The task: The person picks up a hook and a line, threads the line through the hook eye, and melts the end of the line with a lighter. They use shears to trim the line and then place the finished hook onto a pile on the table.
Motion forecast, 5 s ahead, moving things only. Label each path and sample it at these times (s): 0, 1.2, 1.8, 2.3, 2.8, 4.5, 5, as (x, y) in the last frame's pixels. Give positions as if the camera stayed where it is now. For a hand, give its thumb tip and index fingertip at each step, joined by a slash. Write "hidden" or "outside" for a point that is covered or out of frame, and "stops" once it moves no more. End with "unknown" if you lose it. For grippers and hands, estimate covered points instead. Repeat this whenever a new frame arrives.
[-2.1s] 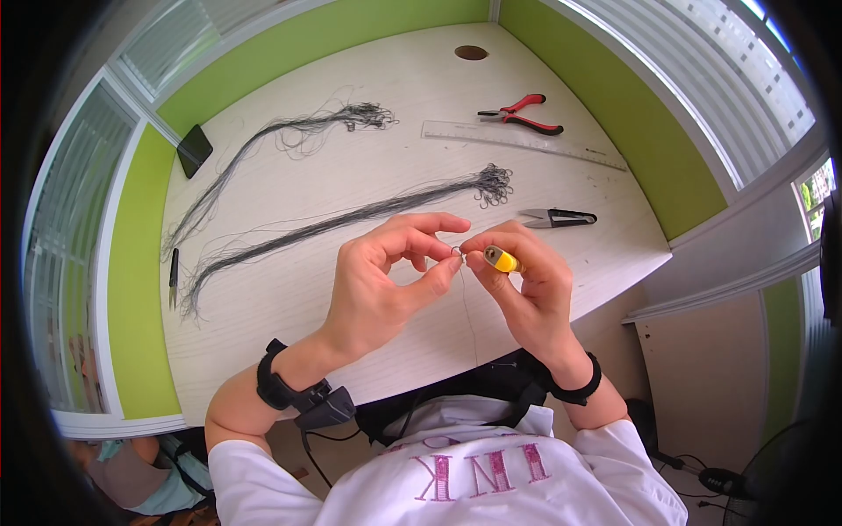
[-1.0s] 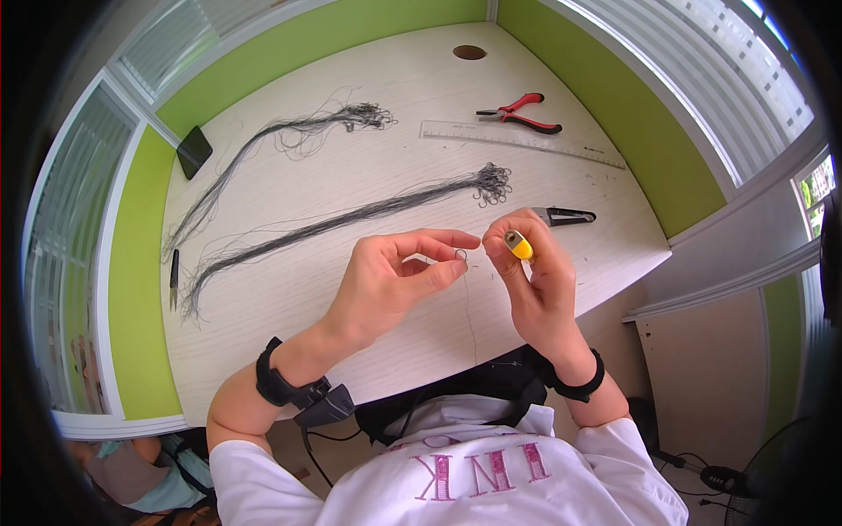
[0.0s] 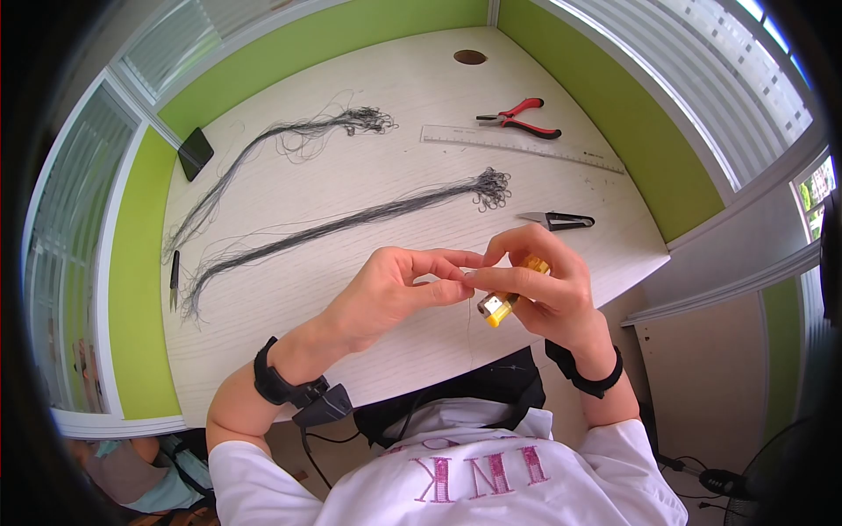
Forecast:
yellow lighter: (513, 292) (506, 161) (553, 111) (585, 159) (602, 190) (613, 189) (613, 189)
fishing hook with line: (467, 274) (490, 183) hidden hidden hidden hidden hidden
left hand: (463, 284)/(475, 285) (206, 245)/(207, 253) (206, 245)/(206, 241) (194, 76)/(210, 73) (350, 68)/(353, 76) (363, 103)/(362, 100) (367, 113)/(367, 108)
right hand: (498, 284)/(480, 269) (501, 182)/(500, 178) (533, 100)/(520, 125) (691, 105)/(689, 128) (609, 201)/(607, 187) unknown

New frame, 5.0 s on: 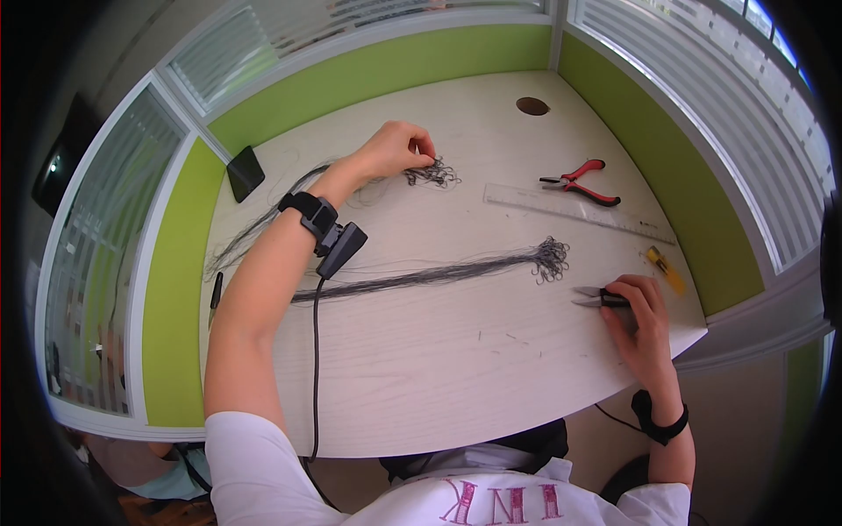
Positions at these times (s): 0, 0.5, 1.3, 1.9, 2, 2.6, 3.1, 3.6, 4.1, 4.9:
fishing hook with line: hidden hidden hidden hidden hidden hidden (437, 160) (432, 130) (535, 256) (523, 328)
left hand: (430, 163)/(430, 158) (424, 162)/(423, 159) (430, 165)/(431, 160) (426, 168)/(423, 163) (429, 167)/(426, 162) (435, 162)/(433, 157) (434, 162)/(431, 159) (428, 136)/(429, 133) (513, 258)/(516, 254) (325, 198)/(332, 192)

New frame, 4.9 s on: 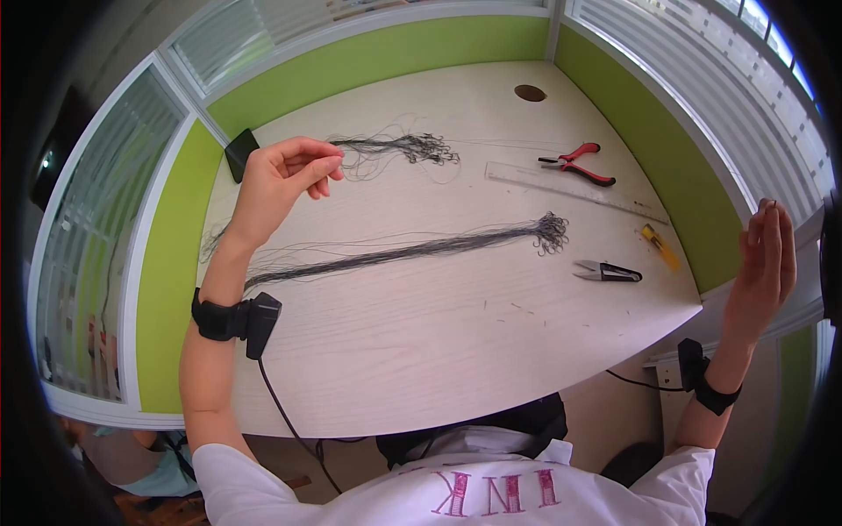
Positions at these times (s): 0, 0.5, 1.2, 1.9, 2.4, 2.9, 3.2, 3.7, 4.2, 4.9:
black-handled thread shears: (608, 272) (608, 272) (608, 272) (608, 272) (608, 272) (608, 272) (608, 272) (608, 272) (607, 273) (527, 326)
fishing hook with line: (535, 283) (527, 329) (502, 300) (493, 298) (488, 300) (503, 301) (499, 307) (498, 306) (491, 288) (483, 287)
left hand: (336, 163)/(342, 158) (460, 304)/(470, 303) (493, 316)/(495, 308) (488, 317)/(487, 308) (485, 318)/(480, 313) (486, 316)/(476, 307) (484, 323)/(493, 310) (491, 316)/(496, 311) (483, 299)/(490, 296) (478, 299)/(485, 286)
right hand: (771, 223)/(762, 201) (547, 327)/(547, 325) (544, 303)/(541, 298) (521, 318)/(523, 315) (512, 322)/(516, 316) (516, 308)/(518, 300) (513, 314)/(515, 306) (519, 320)/(522, 310) (612, 281)/(617, 263) (535, 332)/(511, 313)

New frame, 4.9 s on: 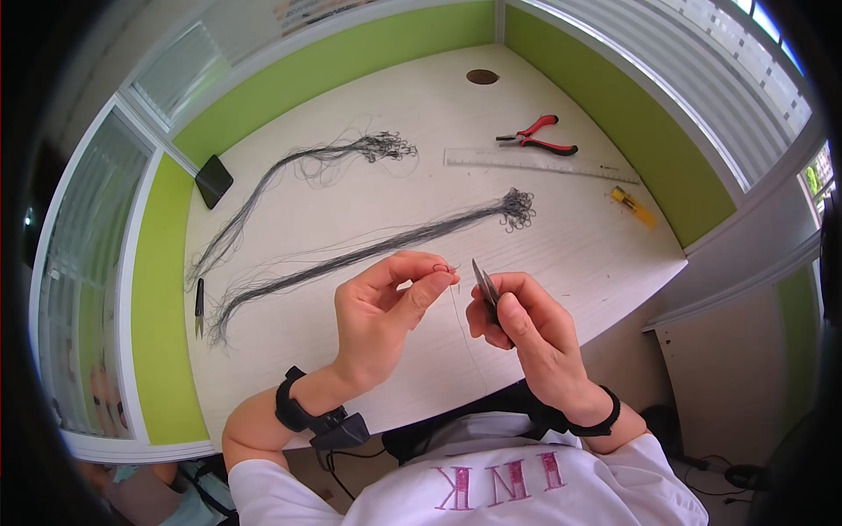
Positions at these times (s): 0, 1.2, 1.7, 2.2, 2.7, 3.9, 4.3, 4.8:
black-handled thread shears: (491, 300) (473, 296) (477, 292) (476, 290) (477, 293) (471, 300) stops
left hand: (440, 281)/(446, 267) (442, 287)/(446, 275) (451, 293)/(455, 274) (447, 289)/(449, 275) (446, 290)/(449, 276) (456, 300)/(454, 273) stops
right hand: (501, 305)/(477, 290) (492, 291)/(467, 306) (494, 293)/(471, 307) (493, 292)/(467, 311) (493, 294)/(466, 313) (488, 301)/(464, 318) stops

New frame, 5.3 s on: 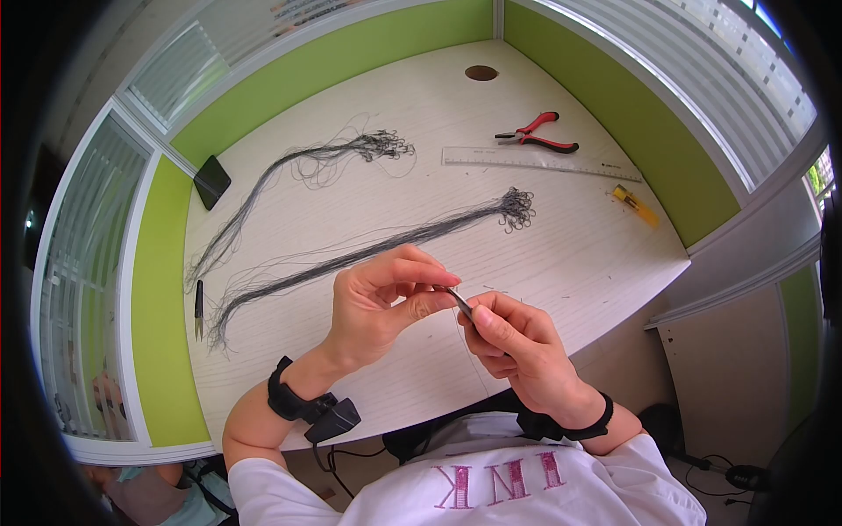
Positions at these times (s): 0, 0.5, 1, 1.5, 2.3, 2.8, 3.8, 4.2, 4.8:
black-handled thread shears: (463, 308) (463, 310) hidden hidden (466, 325) (472, 331) (511, 314) (587, 266) (481, 308)
fishing hook with line: (441, 287) (436, 288) (441, 293) (443, 294) (445, 304) (447, 310) (451, 324) (463, 306) (464, 304)

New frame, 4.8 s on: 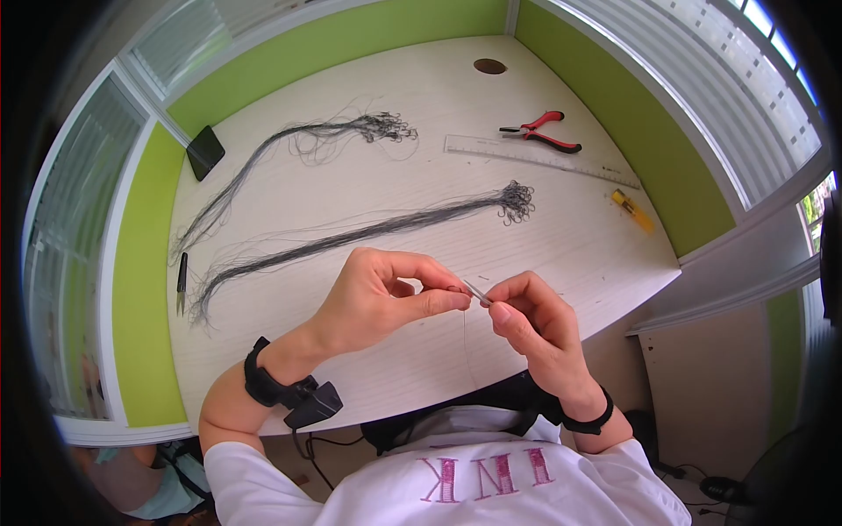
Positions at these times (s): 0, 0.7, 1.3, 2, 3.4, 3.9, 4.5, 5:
black-handled thread shears: (482, 297) (476, 299) (476, 299) (480, 293) (497, 311) (532, 288) (548, 256) (616, 244)
fishing hook with line: (464, 292) (459, 291) (458, 291) (459, 290) (462, 296) (458, 280) (453, 274) (454, 270)
left hand: (450, 304)/(458, 296) (450, 307)/(454, 298) (450, 307)/(455, 297) (450, 305)/(455, 298) (460, 304)/(466, 297) (450, 294)/(457, 287) (447, 289)/(453, 285) (452, 282)/(457, 277)
right hand: (498, 309)/(492, 306) (492, 309)/(487, 310) (491, 307)/(486, 310) (495, 301)/(489, 309) (480, 312)/(485, 288) (510, 288)/(515, 264) (533, 264)/(542, 250) (630, 216)/(637, 202)

